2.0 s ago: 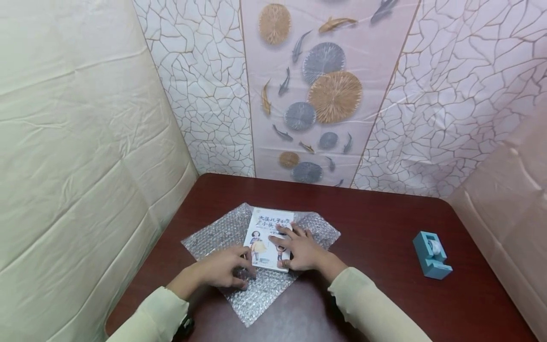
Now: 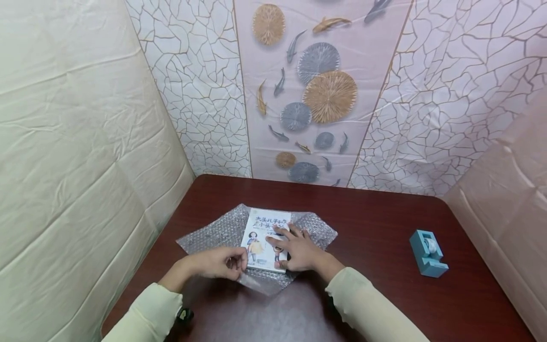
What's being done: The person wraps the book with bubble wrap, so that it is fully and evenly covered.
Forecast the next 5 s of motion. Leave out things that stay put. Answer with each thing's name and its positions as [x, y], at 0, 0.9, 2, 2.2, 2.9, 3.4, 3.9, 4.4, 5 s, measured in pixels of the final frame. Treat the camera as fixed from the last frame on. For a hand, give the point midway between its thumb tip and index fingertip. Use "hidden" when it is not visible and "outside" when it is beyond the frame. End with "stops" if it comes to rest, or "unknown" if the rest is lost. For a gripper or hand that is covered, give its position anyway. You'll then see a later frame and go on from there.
clear bubble wrap sheet: [255, 247] [257, 244] [257, 243] [258, 243] [257, 242] [257, 242] [258, 242] [258, 241] [265, 242]
left hand: [246, 272] [257, 241] [263, 238] [263, 238] [265, 237] [261, 237] [236, 236] [227, 236] [230, 231]

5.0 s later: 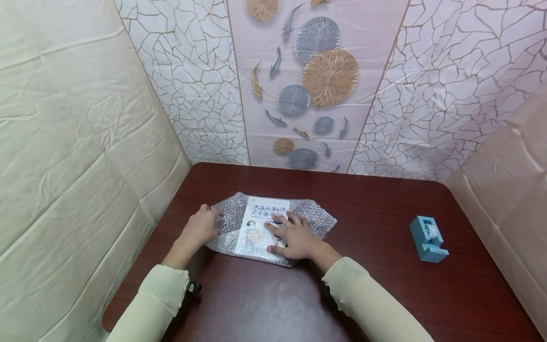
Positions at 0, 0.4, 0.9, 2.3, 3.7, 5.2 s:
clear bubble wrap sheet: [263, 230] [268, 230] [273, 230] stops
left hand: [227, 220] [233, 206] [242, 200] [275, 215] [281, 226] [268, 237]

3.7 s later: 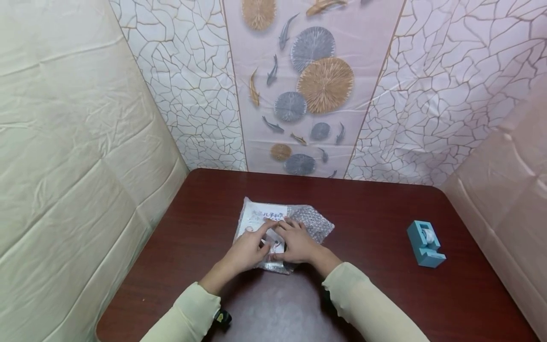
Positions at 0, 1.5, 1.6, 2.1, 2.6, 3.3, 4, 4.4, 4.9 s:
left hand: [279, 232] [266, 243] [266, 242] [269, 235] [282, 231] [288, 232] [292, 233] unknown
right hand: [272, 237] [273, 242] [274, 242] [274, 242] [274, 242] [277, 244] [279, 245] [314, 219] [332, 223]

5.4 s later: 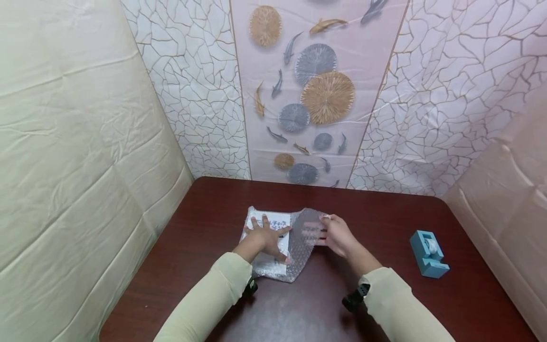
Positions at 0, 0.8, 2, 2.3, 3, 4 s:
clear bubble wrap sheet: [279, 244] [274, 244] [270, 244] stops
left hand: [294, 242] [293, 239] [286, 230] [289, 227] [276, 221] [269, 223]
right hand: [323, 217] [312, 217] [299, 216] [299, 216] [285, 235] [284, 233]

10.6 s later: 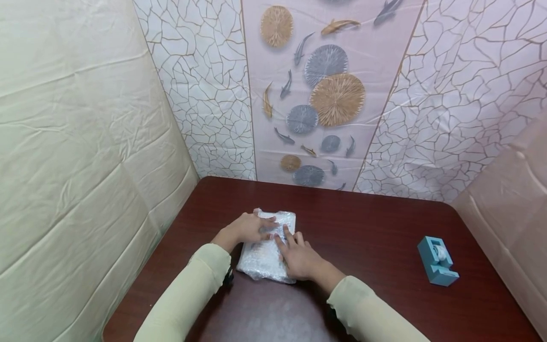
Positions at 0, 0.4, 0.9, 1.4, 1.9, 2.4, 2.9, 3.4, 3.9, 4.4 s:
right hand: [283, 245] [282, 244] [285, 245] [285, 245] [285, 246] [284, 249] [289, 250] [301, 258] [326, 259] [376, 259]

